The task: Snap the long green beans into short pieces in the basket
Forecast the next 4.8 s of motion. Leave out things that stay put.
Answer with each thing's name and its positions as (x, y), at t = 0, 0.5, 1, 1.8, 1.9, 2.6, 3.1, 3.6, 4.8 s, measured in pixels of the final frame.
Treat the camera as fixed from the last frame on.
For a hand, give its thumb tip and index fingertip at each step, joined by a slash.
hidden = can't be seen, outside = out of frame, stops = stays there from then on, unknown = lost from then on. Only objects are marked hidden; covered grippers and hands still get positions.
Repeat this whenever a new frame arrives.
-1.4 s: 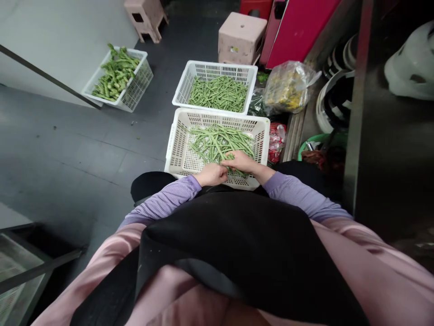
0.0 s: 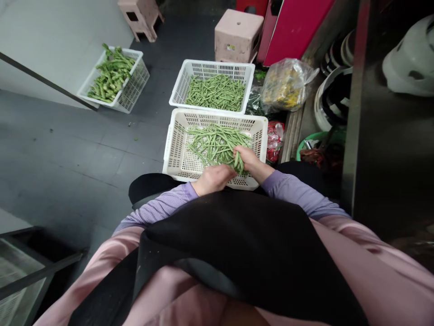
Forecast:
handful of snapped green beans: (238, 162) (234, 173) (234, 164) (235, 159) (237, 156) (237, 154) (238, 165) (239, 160) (229, 170)
left hand: (235, 175)/(232, 176) (219, 162)/(216, 166) (212, 160)/(210, 163) (226, 157)/(226, 164) (224, 159)/(226, 164) (224, 163)/(219, 168) (205, 124)/(209, 135) (220, 140)/(215, 148) (209, 166)/(205, 167)
right hand: (230, 147)/(235, 151) (215, 163)/(224, 169) (222, 152)/(228, 153) (228, 143)/(232, 145) (231, 139)/(236, 141) (228, 140)/(233, 141) (224, 159)/(227, 160) (228, 143)/(233, 147) (219, 162)/(219, 162)

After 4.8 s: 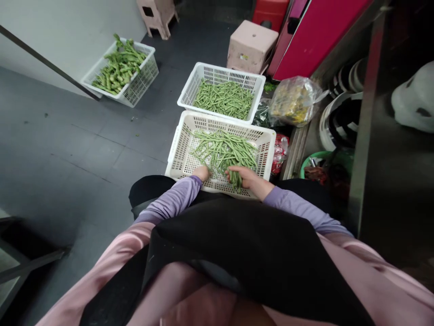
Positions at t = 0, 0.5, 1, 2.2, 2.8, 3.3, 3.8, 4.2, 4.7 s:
small bunch of green bean pieces: hidden hidden hidden (240, 163) (239, 173) (233, 168) (240, 173) (245, 176) (230, 172)
right hand: (226, 170)/(226, 170) (235, 120)/(235, 124) (231, 166)/(229, 165) (237, 154)/(241, 156) (230, 167)/(236, 170) (230, 166)/(234, 171) (233, 160)/(235, 165) (232, 163)/(240, 166) (224, 175)/(232, 176)

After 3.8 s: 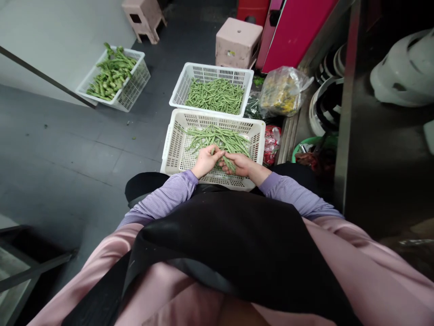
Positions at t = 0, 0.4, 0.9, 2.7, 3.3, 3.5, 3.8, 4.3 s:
small bunch of green bean pieces: (229, 163) (235, 166) (220, 163) (232, 163) (230, 166) (242, 154) (235, 161) (232, 165)
left hand: (225, 152)/(221, 158) (208, 159)/(208, 159) (209, 137)/(207, 141) (232, 156)/(226, 156) (214, 168)/(213, 167) (206, 168)/(206, 166) (216, 164)/(213, 163) (228, 170)/(224, 174)
right hand: (221, 152)/(224, 156) (222, 155)/(229, 157) (213, 166)/(221, 167) (220, 152)/(225, 158) (220, 162)/(228, 163) (230, 140)/(235, 144) (224, 153)/(229, 152) (219, 155)/(223, 158)

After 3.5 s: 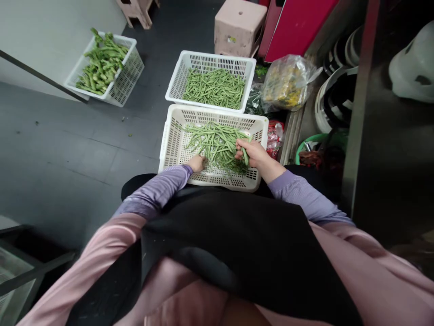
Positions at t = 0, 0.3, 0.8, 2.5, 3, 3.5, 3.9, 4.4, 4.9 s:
small bunch of green bean pieces: (244, 155) (236, 162) (233, 166) (240, 161) (233, 171) (234, 164) (235, 164) (233, 167) (236, 158)
left hand: (206, 168)/(206, 166) (216, 163)/(213, 162) (229, 171)/(225, 175) (230, 159)/(225, 164) (202, 167)/(205, 165) (197, 152)/(200, 149) (207, 156)/(207, 153) (208, 146)/(212, 145) (226, 160)/(222, 167)
right hand: (232, 140)/(237, 145) (225, 154)/(230, 152) (219, 156)/(224, 158) (228, 143)/(234, 151) (219, 164)/(228, 166) (222, 154)/(229, 157) (221, 152)/(228, 154) (215, 160)/(219, 161) (224, 141)/(229, 145)

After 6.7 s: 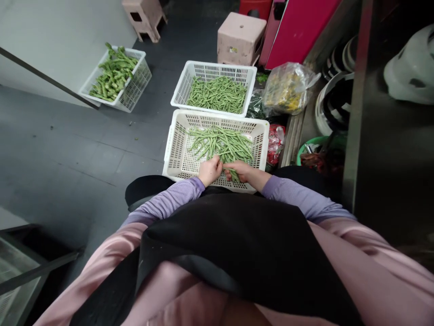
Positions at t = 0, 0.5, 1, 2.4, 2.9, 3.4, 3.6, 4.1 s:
small bunch of green bean pieces: (233, 175) (232, 166) (232, 167) (236, 164) (231, 173) (228, 153) (230, 94) hidden
left hand: (222, 163)/(220, 166) (213, 155)/(211, 156) (217, 153)/(215, 155) (213, 143)/(208, 154) (219, 160)/(214, 168) (208, 164)/(209, 167) (210, 169)/(213, 163) (209, 172)/(212, 171)
right hand: (219, 167)/(225, 168) (219, 158)/(222, 159) (222, 155)/(227, 158) (221, 151)/(227, 157) (217, 163)/(222, 164) (221, 140)/(225, 144) (227, 79)/(226, 84) (201, 142)/(203, 137)

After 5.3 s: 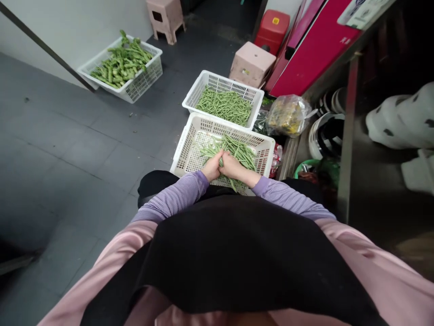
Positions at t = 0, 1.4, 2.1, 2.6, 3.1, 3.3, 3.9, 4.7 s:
bunch of long green beans: (224, 168) (201, 145) (208, 147) (208, 146) (216, 157) (214, 154) (205, 146) (194, 137)
green bean: hidden hidden (234, 174) (237, 170) (235, 166) (236, 165) (227, 169) (245, 153)
left hand: (224, 145)/(231, 154) (215, 138)/(212, 143) (222, 142)/(217, 146) (224, 144)/(219, 148) (234, 155)/(224, 159) (231, 151)/(224, 155) (218, 137)/(212, 144) (206, 130)/(202, 139)
right hand: (218, 167)/(217, 154) (262, 141)/(261, 153) (226, 164)/(226, 172) (231, 161)/(235, 169) (228, 149)/(230, 160) (227, 154)/(230, 163) (217, 155)/(224, 161) (237, 156)/(240, 160)

